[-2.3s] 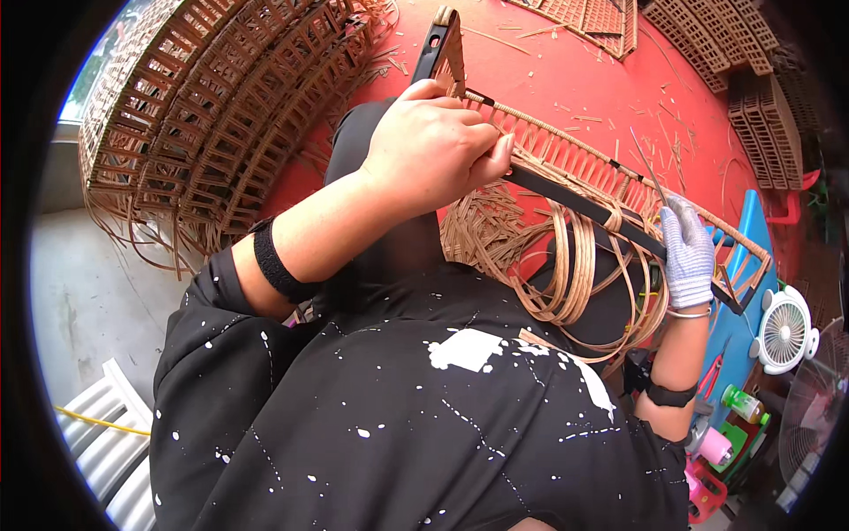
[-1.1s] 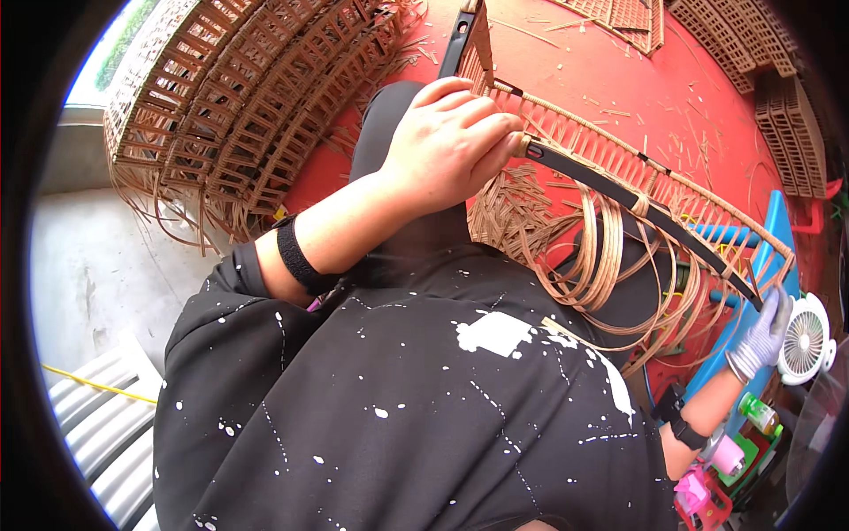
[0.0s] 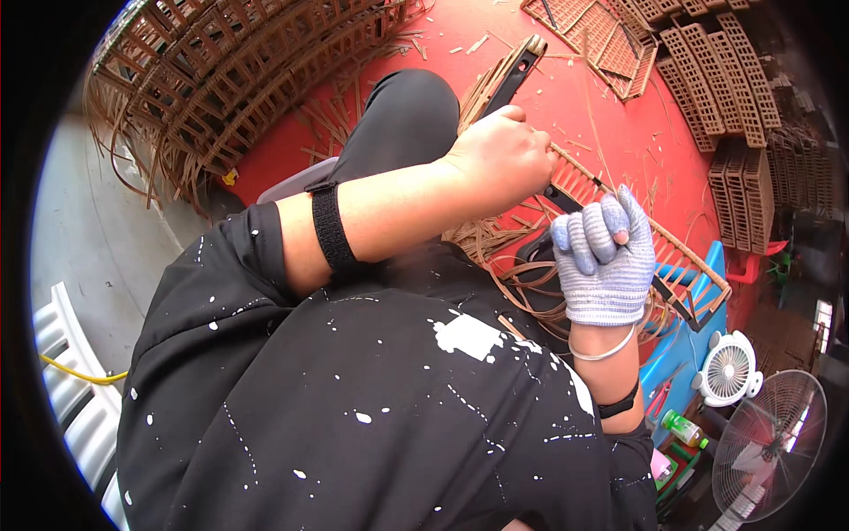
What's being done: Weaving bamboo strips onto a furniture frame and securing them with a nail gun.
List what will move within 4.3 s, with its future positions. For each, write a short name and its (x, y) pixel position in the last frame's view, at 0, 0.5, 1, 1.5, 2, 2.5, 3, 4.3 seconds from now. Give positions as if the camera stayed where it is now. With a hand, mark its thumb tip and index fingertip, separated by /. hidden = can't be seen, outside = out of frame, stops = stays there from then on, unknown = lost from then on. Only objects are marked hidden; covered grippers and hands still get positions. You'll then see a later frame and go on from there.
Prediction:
black metal furniture frame with woven strips: (577, 186) (571, 178) (649, 222) (643, 225) (605, 204) (610, 213) (611, 209) (592, 209)
tan bamboo strip: (593, 126) (611, 113) (555, 109) (576, 122) (569, 138) (571, 142) (581, 189) (564, 205)
left hand: (523, 174)/(521, 168) (529, 177)/(526, 174) (540, 204)/(550, 176) (547, 209)/(564, 187) (546, 214)/(537, 189) (550, 215)/(536, 189) (558, 208)/(546, 184) (555, 218)/(558, 195)
right hand: (626, 186)/(627, 239) (644, 135)/(652, 182) (569, 111)/(578, 128) (571, 116)/(563, 121) (552, 272)/(558, 241) (534, 241)/(533, 225) (540, 242)/(536, 246) (565, 150)/(576, 147)

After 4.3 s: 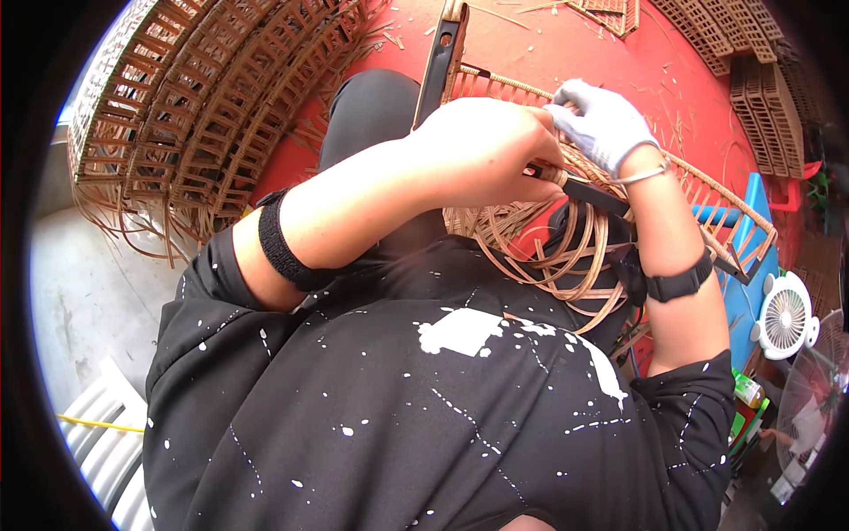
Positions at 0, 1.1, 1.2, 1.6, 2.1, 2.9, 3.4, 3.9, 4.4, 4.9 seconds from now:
black metal furniture frame with woven strips: (590, 173) (619, 181) (613, 177) (597, 175) (593, 185) (626, 181) (631, 183) (643, 187) stops
tan bamboo strip: (562, 173) (604, 239) (609, 232) (590, 166) (581, 184) (570, 192) (578, 208) (610, 160) (594, 142) (617, 164)
left hand: (547, 193)/(548, 165) (574, 183)/(544, 175) (563, 182)/(533, 177) (559, 207)/(547, 176) (561, 212)/(563, 183) (555, 209)/(562, 174) (554, 211)/(572, 184) (602, 185)/(556, 170) (588, 168)/(540, 158) (610, 187)/(564, 175)
right hand: (551, 109)/(565, 102) (605, 266)/(603, 282) (624, 258)/(630, 294) (583, 117)/(606, 129) (566, 141)/(579, 145) (574, 221)/(564, 225) (585, 232)/(572, 244) (715, 305)/(699, 309) (693, 413)/(679, 422) (702, 411)/(698, 406)

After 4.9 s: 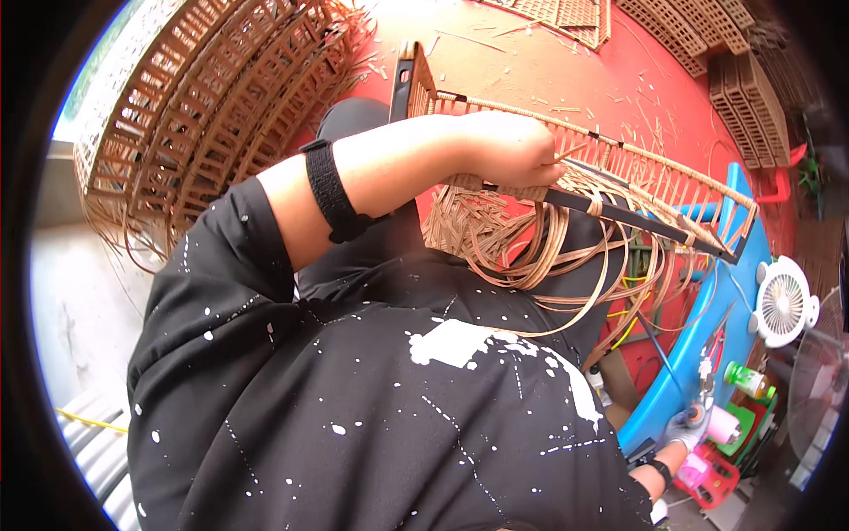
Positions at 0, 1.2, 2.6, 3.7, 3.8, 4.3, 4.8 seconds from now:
black metal furniture frame with woven strips: (590, 173) (601, 175) (596, 175) (582, 173) (575, 171) (577, 167) (575, 158)
gray pneumatic nail gun: (700, 392) (626, 262) (687, 399) (687, 392) (687, 392) hidden hidden
red-handled cutters: (718, 350) (718, 350) (718, 350) hidden hidden (627, 225) (589, 206)
tan bamboo strip: (566, 154) (558, 192) (548, 141) (560, 151) (553, 148) (550, 152) (537, 170)
left hand: (562, 176)/(520, 172) (563, 176)/(528, 173) (546, 168)/(498, 162) (550, 169)/(543, 156) (544, 168)/(537, 159) (543, 167)/(543, 160) (548, 176)/(552, 168)
right hand: (707, 406)/(701, 403) (629, 330)/(638, 311) (698, 411)/(693, 398) (738, 353)/(732, 362) (743, 345)/(735, 352) (643, 242)/(649, 224) (596, 218)/(604, 207)

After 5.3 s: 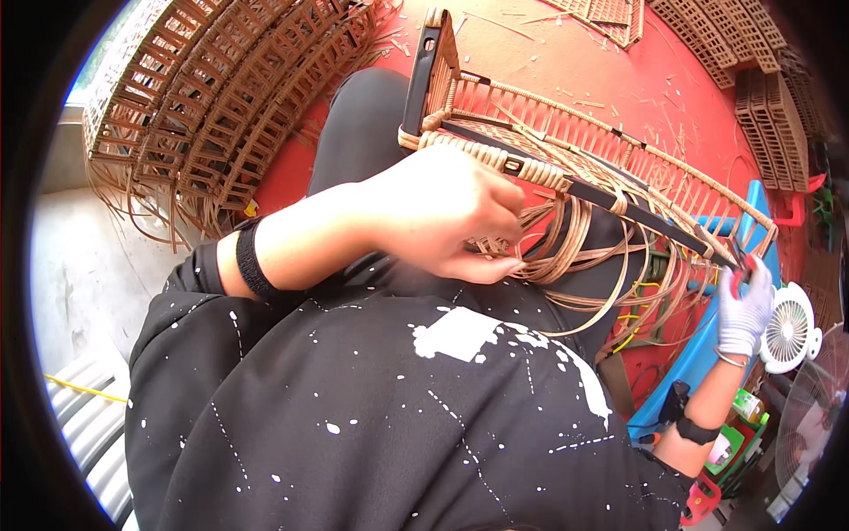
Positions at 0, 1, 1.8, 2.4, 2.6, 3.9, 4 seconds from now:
black metal furniture frame with woven strips: (590, 166) (590, 156) (586, 158) (588, 146) (573, 147) stops
red-handled cutters: (740, 264) (715, 354) stops
tan bamboo strip: hidden (556, 221) (559, 311) (663, 81) (622, 122) (577, 57) (577, 53)
left hand: (505, 255)/(503, 235) (514, 156)/(515, 138) (513, 149)/(510, 138) (522, 180)/(515, 150) (518, 171)/(515, 154) (520, 184)/(513, 162) (521, 184)/(515, 162)
right hand: (731, 272)/(751, 259) (577, 220)/(568, 197) (571, 216)/(566, 180) (642, 151)/(616, 205) (626, 147)/(638, 233) (639, 84)/(662, 155) (635, 73)/(660, 138)

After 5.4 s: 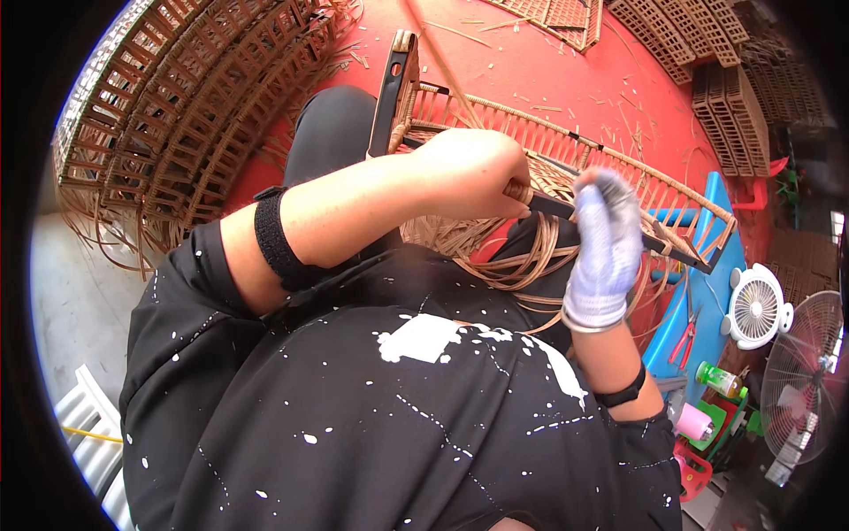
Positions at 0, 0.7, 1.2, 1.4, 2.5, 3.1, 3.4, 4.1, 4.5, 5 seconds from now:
black metal furniture frame with woven strips: (557, 170) (563, 181) (567, 183) (567, 182) (554, 175) (561, 190) (561, 178) (565, 172) (597, 188) (570, 166)
tan bamboo strip: (448, 77) (513, 102) (511, 96) (525, 92) (563, 172) (548, 196) (562, 172) (561, 162) (564, 102) (566, 109)
left hand: (517, 210)/(500, 190) (524, 219)/(508, 196) (525, 216)/(512, 195) (522, 217)/(511, 197) (493, 211)/(514, 181) (531, 208)/(541, 184) (524, 216)/(535, 189) (519, 213)/(524, 185) (506, 178)/(519, 158) (487, 168)/(499, 146)
right hand: (584, 192)/(591, 170) (505, 243)/(520, 215) (504, 237)/(514, 227) (512, 219)/(512, 233) (562, 127)/(596, 135) (509, 161)/(524, 157) (521, 138)/(555, 133) (572, 189)/(578, 160) (637, 92)/(640, 77) (577, 190)/(581, 196)

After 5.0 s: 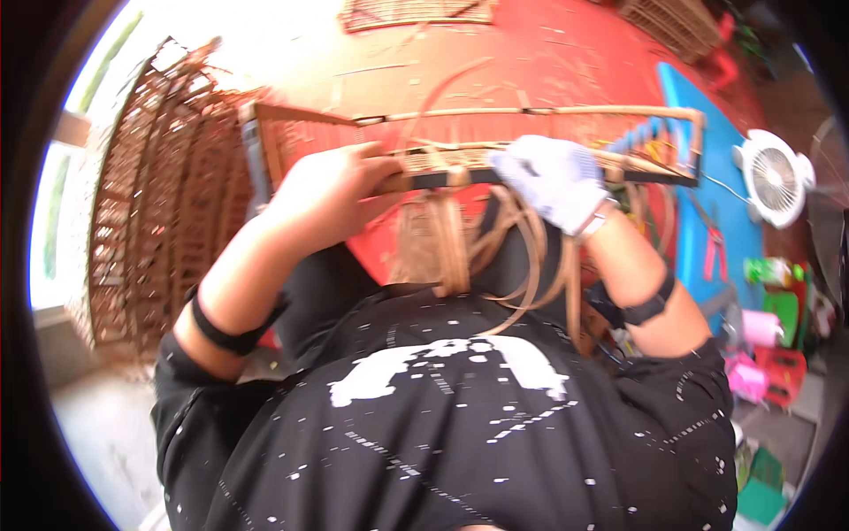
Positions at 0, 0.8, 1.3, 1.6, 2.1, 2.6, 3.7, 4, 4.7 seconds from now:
black metal furniture frame with woven strips: (471, 149) (460, 151) (470, 150) (469, 150) (464, 151) (438, 151) (432, 158) (471, 153) (482, 150)
tan bamboo strip: (431, 100) (333, 96) (349, 90) (385, 94) (426, 246) (429, 138) (381, 143) (364, 142) (306, 167)
left hand: (389, 200)/(391, 173) (403, 200)/(391, 188) (407, 188)/(393, 191) (409, 189)/(400, 183) (418, 179)/(395, 179) (416, 183)/(397, 183) (427, 205)/(419, 177) (425, 199)/(427, 165) (418, 197)/(421, 169)
right hand: (493, 167)/(508, 168) (403, 221)/(405, 202) (399, 196)/(401, 193) (399, 191)/(400, 198) (431, 221)/(453, 248) (424, 58)/(417, 83) (439, 128)/(430, 129) (453, 237)/(455, 225) (429, 232)/(443, 197)

